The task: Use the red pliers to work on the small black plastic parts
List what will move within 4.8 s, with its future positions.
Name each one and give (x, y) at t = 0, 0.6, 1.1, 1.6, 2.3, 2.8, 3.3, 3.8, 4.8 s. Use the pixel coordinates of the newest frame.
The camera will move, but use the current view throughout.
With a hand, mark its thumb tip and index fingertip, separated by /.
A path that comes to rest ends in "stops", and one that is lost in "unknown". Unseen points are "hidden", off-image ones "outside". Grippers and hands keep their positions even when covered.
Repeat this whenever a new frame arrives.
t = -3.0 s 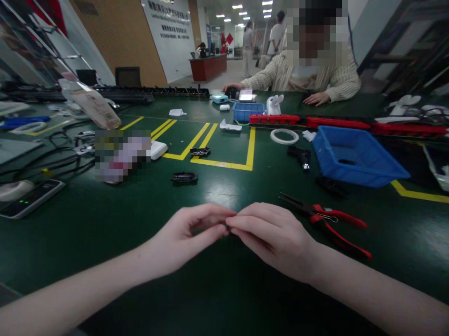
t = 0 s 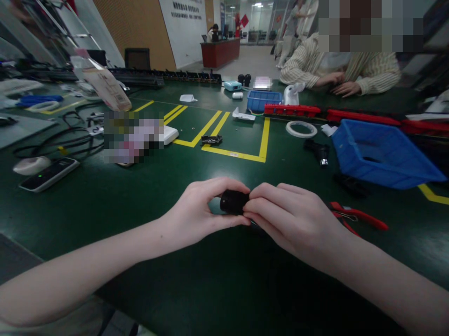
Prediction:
black plastic housing part: (236, 203) (212, 177) (197, 184) hidden (198, 197) (199, 156) (199, 149) (194, 146) (197, 142)
left hand: (251, 226)/(249, 198) (222, 192)/(220, 169) (220, 206)/(221, 175) (228, 239)/(233, 179) (231, 216)/(241, 169) (208, 161)/(209, 149) (200, 151)/(204, 150) (203, 149)/(202, 145) (201, 144)/(199, 142)
right hand: (251, 214)/(249, 218) (244, 183)/(239, 176) (243, 173)/(238, 175) (221, 220)/(199, 228) (225, 205)/(215, 210) (303, 191)/(296, 181) (334, 202)/(328, 197) (338, 199)/(330, 199) (320, 217)/(328, 201)

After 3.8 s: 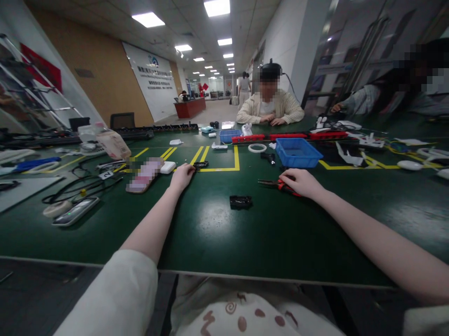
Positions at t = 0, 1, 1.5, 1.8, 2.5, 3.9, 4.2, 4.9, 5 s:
black plastic housing part: (191, 169) (191, 166) (192, 165) (193, 166) (194, 167) (191, 167) (201, 166) (190, 168) (190, 168)
left hand: (197, 171)/(195, 169) (195, 168)/(192, 167) (191, 168)/(194, 167) (192, 165)/(195, 164) (191, 169)/(194, 167) (192, 170)/(194, 162) (204, 168)/(207, 161) (243, 211)/(245, 198) (244, 211)/(246, 197)
right hand: (280, 177)/(280, 181) (276, 189)/(280, 182) (275, 190)/(279, 184) (276, 191)/(275, 180) (277, 193)/(274, 184) unknown

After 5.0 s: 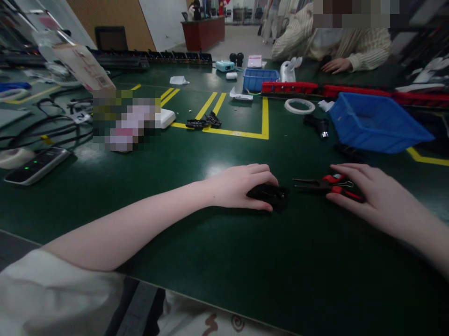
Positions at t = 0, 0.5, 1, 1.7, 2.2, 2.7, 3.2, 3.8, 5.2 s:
red-handled needle-nose pliers: (333, 186) (347, 186) (338, 200) (326, 201) (325, 200) (317, 198) stops
black plastic housing part: (269, 194) (281, 200) (275, 199) (271, 199) (271, 197) (270, 193) (270, 189) (268, 194) (270, 192)
left hand: (272, 213)/(279, 189) (291, 217)/(288, 201) (287, 214)/(282, 201) (282, 215)/(271, 194) (278, 211)/(271, 195) (283, 211)/(279, 185) (285, 202)/(280, 181) (282, 211)/(282, 187) (283, 207)/(269, 191)
right hand: (331, 195)/(333, 167) (337, 198)/(347, 179) (330, 208)/(337, 188) (316, 211)/(326, 191) (316, 208)/(330, 189) (307, 209)/(319, 192) (304, 206)/(319, 193) (309, 208)/(319, 186) (307, 206)/(317, 194)

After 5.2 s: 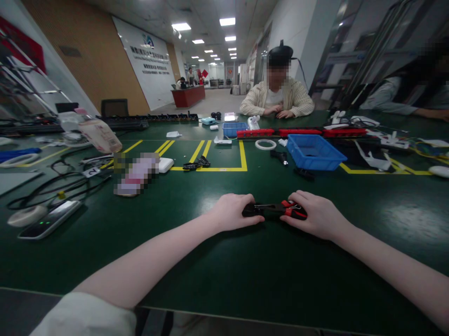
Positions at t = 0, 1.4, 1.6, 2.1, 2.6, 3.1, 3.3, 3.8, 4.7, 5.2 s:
left hand: (264, 220)/(253, 210) (262, 223)/(253, 212) (263, 226)/(252, 212) (263, 225)/(251, 212) (263, 223)/(251, 212) (264, 221)/(249, 214) (264, 222)/(248, 215) (263, 227)/(251, 211) stops
right hand: (282, 217)/(288, 207) (292, 214)/(288, 201) stops

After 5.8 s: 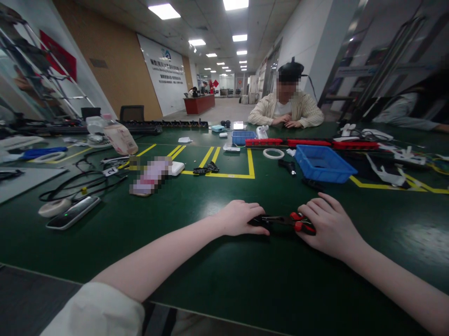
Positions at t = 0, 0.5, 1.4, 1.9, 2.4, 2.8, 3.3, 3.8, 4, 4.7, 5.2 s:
red-handled needle-nose pliers: (297, 222) (300, 211) (299, 208) (300, 199) (293, 205) (297, 205) (306, 207) (307, 212) stops
black plastic housing part: (259, 222) (257, 223) (248, 210) (248, 212) (248, 215) (253, 216) (261, 216) (265, 217) stops
left hand: (269, 236)/(262, 219) (264, 237)/(264, 218) (245, 218)/(260, 198) (253, 231)/(260, 200) (258, 235)/(257, 208) (266, 231)/(264, 207) (279, 229)/(266, 218) (283, 233)/(272, 217) (284, 237)/(273, 218) (284, 237)/(273, 216) (283, 236)/(275, 220)
right hand: (297, 225)/(297, 215) (300, 216)/(296, 198) (308, 221)/(305, 198) (311, 212)/(325, 173) (306, 211)/(318, 180) (307, 206)/(317, 185) (324, 209)/(329, 190) (325, 211)/(326, 190) (326, 212)/(328, 190) (322, 211)/(326, 199) (325, 211)/(327, 198)

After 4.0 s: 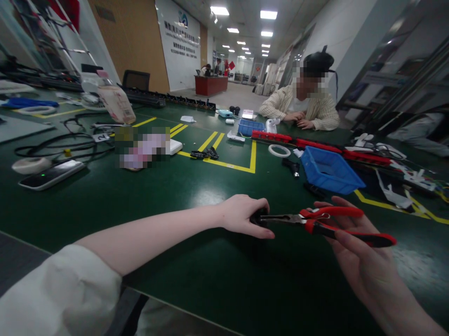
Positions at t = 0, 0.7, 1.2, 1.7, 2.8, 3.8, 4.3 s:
red-handled needle-nose pliers: (309, 220) (305, 221) (305, 221) (303, 221) (303, 227) (316, 220) (314, 219)
black plastic housing part: (260, 217) (260, 219) (260, 219) (258, 220) (256, 229) (262, 219) (261, 218)
left hand: (275, 241)/(267, 218) (275, 241)/(267, 216) (274, 239)/(268, 220) (273, 244)/(270, 215) (270, 256)/(253, 228) (268, 234)/(256, 218) (268, 232)/(257, 218)
right hand: (330, 225)/(335, 200) (325, 223)/(331, 209) (328, 223)/(332, 209) (326, 217)/(326, 209) (322, 221)/(321, 209) (339, 219)/(347, 207) (336, 218)/(344, 205)

